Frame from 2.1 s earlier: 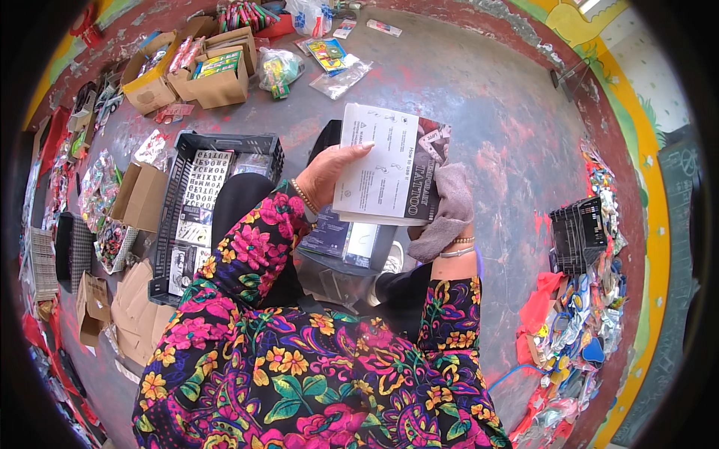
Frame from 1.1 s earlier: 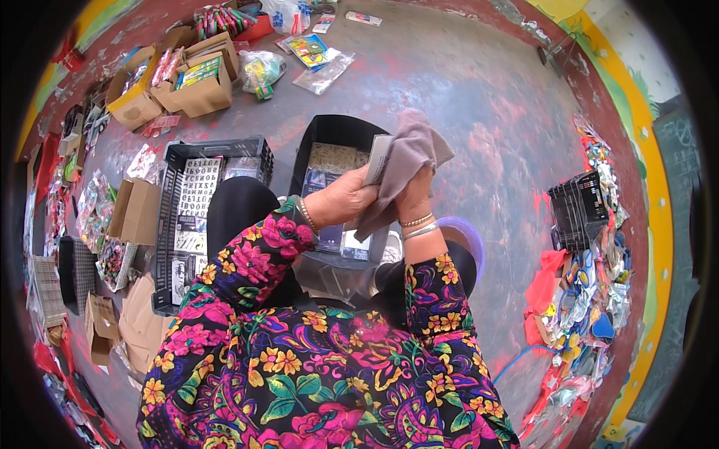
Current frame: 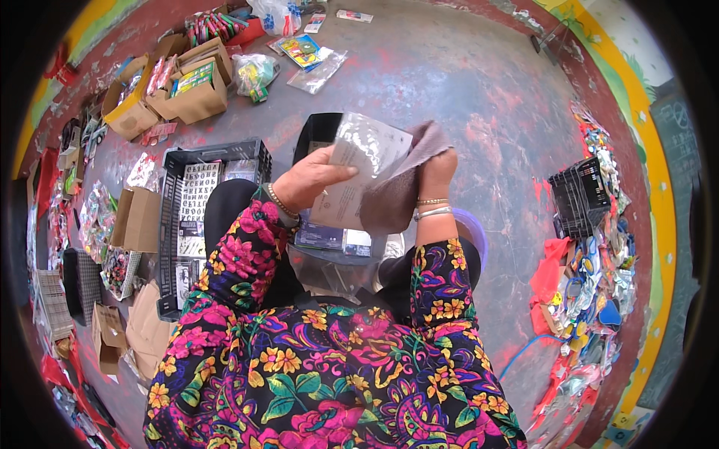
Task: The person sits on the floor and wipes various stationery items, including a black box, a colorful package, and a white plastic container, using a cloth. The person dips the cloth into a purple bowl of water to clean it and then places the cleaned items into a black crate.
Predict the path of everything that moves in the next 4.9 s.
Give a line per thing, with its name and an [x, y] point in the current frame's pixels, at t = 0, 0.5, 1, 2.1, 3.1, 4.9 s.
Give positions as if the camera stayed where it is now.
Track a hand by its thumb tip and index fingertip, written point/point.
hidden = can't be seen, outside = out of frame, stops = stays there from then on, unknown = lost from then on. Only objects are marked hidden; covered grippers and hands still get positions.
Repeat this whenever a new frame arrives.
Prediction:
mauve cleaning cloth: [402, 180] [405, 136] [376, 147] [410, 162] [410, 144] [431, 154]
stack of temporary tattoo packets: [365, 168] [360, 146] [351, 132] [362, 157] [353, 115] [367, 149]
left hand: [354, 168]/[367, 159] [338, 131]/[364, 132] [321, 118]/[352, 113] [353, 146]/[364, 146] [325, 118]/[337, 108] [327, 118]/[336, 121]
right hand: [430, 133]/[423, 133] [375, 158]/[377, 138] [348, 168]/[346, 141] [422, 137]/[415, 128] [412, 133]/[402, 125] [435, 144]/[422, 134]

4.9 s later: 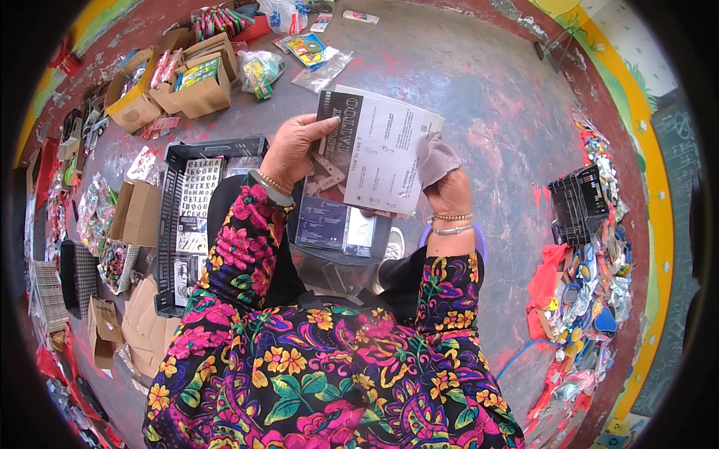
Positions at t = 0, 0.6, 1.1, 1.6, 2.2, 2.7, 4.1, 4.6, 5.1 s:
mauve cleaning cloth: [436, 158] [475, 157] [482, 165] [423, 171] [407, 174] [407, 173] [405, 182] [399, 183] [421, 177]
stack of temporary tattoo packets: [373, 152] [323, 108] [297, 96] [334, 106] [379, 125] [375, 125] [374, 125] [374, 125] [341, 118]
temporary tattoo packet: hidden [422, 139] [438, 138] [404, 112] hidden hidden hidden hidden [408, 117]
left hand: [335, 119]/[344, 122] [274, 94]/[281, 88] [255, 93]/[263, 86] [313, 107]/[328, 98] [346, 122]/[355, 112] [346, 124]/[354, 116] [325, 109]/[363, 104] [322, 111]/[350, 102] [295, 110]/[311, 100]
right hand: [440, 148]/[427, 138] [476, 146]/[469, 139] [486, 150]/[480, 141] [442, 146]/[436, 136] [416, 149]/[414, 137] [413, 150]/[412, 136] [411, 154]/[403, 147] [409, 152]/[399, 142] [437, 153]/[438, 145]

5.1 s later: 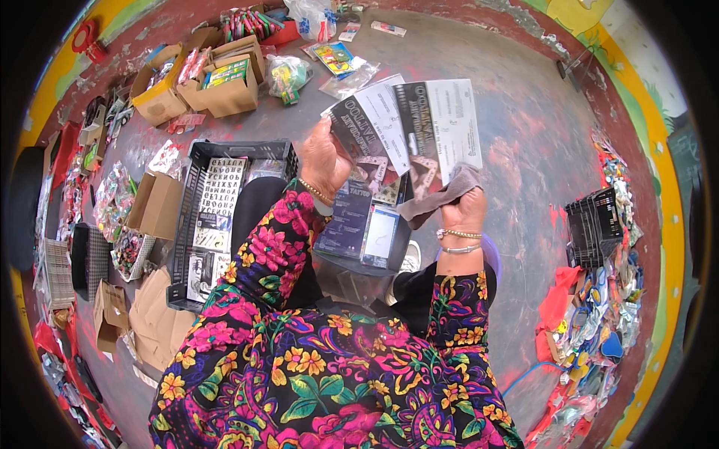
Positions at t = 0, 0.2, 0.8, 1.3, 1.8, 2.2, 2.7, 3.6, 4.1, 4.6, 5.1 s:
mauve cleaning cloth: [445, 192] [437, 190] [432, 189] [430, 188] [470, 160] [466, 171] [495, 172] [463, 186] [465, 176] [435, 184] hidden
stack of temporary tattoo packets: [371, 129] [403, 136] [403, 140] [397, 139] [386, 158] [402, 180] [395, 165] [402, 188] [401, 167] [381, 125] [412, 128]
left hand: [327, 118]/[343, 109] [337, 119]/[355, 112] [344, 119]/[367, 112] [369, 128]/[376, 124] [355, 130]/[364, 132] [382, 155]/[391, 154] [377, 163]/[386, 157] [374, 174]/[386, 165] [373, 159]/[385, 152] [349, 128]/[357, 124] [370, 133]/[383, 127]
right hand: [462, 169]/[463, 161] [447, 166]/[449, 156] [438, 167]/[442, 155] [437, 165]/[436, 158] [466, 172]/[468, 158] [458, 161]/[456, 153] [497, 167]/[490, 153] [452, 185]/[452, 172] [466, 165]/[462, 156] [438, 163]/[425, 165] [421, 162]/[418, 147]

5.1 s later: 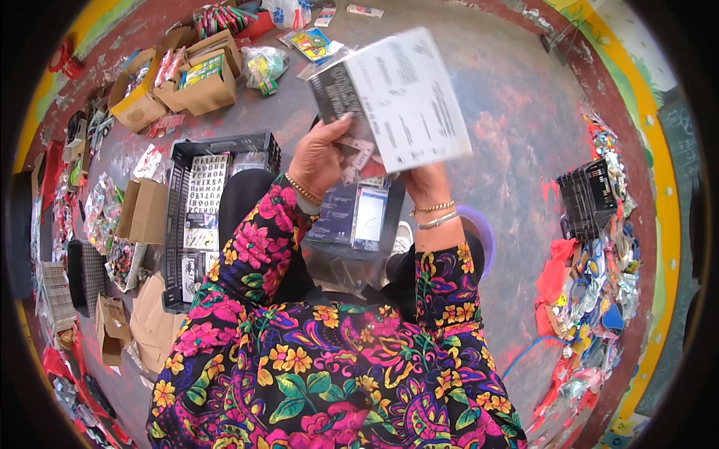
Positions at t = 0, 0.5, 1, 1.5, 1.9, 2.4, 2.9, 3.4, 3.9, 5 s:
mauve cleaning cloth: hidden hidden hidden hidden hidden [271, 93] [321, 111] [353, 125] [360, 126] [366, 130]
stack of temporary tattoo packets: [390, 107] [392, 120] [356, 98] [369, 120] [376, 128] [369, 174] [375, 169] [381, 170] stops
left hand: [344, 115]/[358, 108] [356, 117]/[361, 121] [322, 96]/[329, 94] [338, 115]/[345, 116] [343, 127]/[351, 125] [250, 87]/[263, 75] [294, 97]/[311, 88] [325, 116]/[341, 107] [331, 117]/[344, 110] [336, 122]/[350, 112]
right hand: [402, 141]/[399, 126] [436, 135]/[432, 125] [419, 125]/[410, 117] [421, 140]/[414, 133] [432, 142]/[424, 137] [381, 188]/[383, 186] [375, 189]/[372, 187] [377, 191]/[375, 189] [383, 190]/[382, 189] [358, 185]/[357, 176]

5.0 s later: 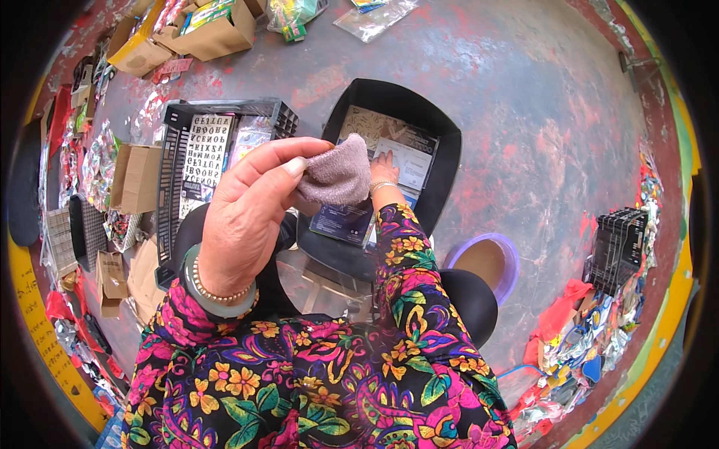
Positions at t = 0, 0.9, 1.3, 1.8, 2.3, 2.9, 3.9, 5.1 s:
mauve cleaning cloth: [337, 175] [332, 182] [304, 143] [392, 137] [508, 214] [473, 248] [488, 278] [524, 293]
left hand: [292, 164]/[320, 142] [291, 170]/[318, 151] [273, 132]/[286, 107] [366, 127]/[368, 118] [326, 88]/[340, 83] [287, 85]/[299, 81] [310, 92]/[321, 89] [340, 82]/[349, 81]
right hand: [373, 169]/[375, 157] [364, 166]/[363, 155] [381, 87]/[356, 111] [434, 126]/[426, 122] [553, 220]/[544, 219] [460, 269]/[481, 264] [500, 286]/[497, 277] [538, 290]/[537, 286]

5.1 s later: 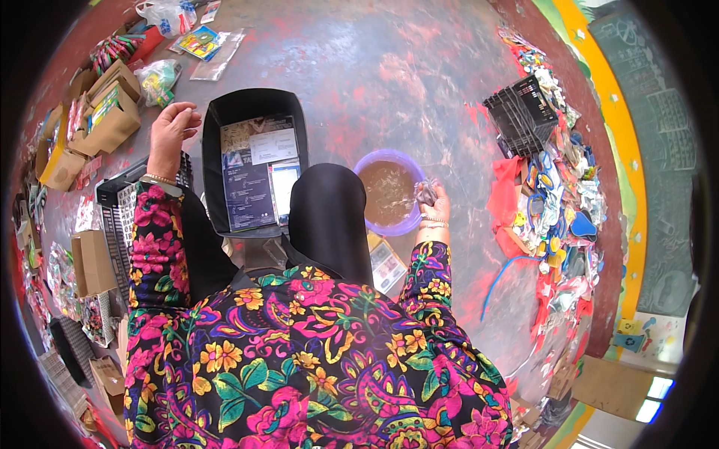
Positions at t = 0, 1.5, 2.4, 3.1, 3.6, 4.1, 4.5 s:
mauve cleaning cloth: [426, 193] [427, 183] [448, 191] [445, 186] [446, 181] [452, 190] [455, 185]
right hand: [436, 183]/[434, 181] [432, 181]/[433, 177] [459, 180]/[453, 179] [458, 169]/[453, 180] [457, 167]/[451, 170] [456, 185]/[460, 181] [465, 179]/[463, 177]

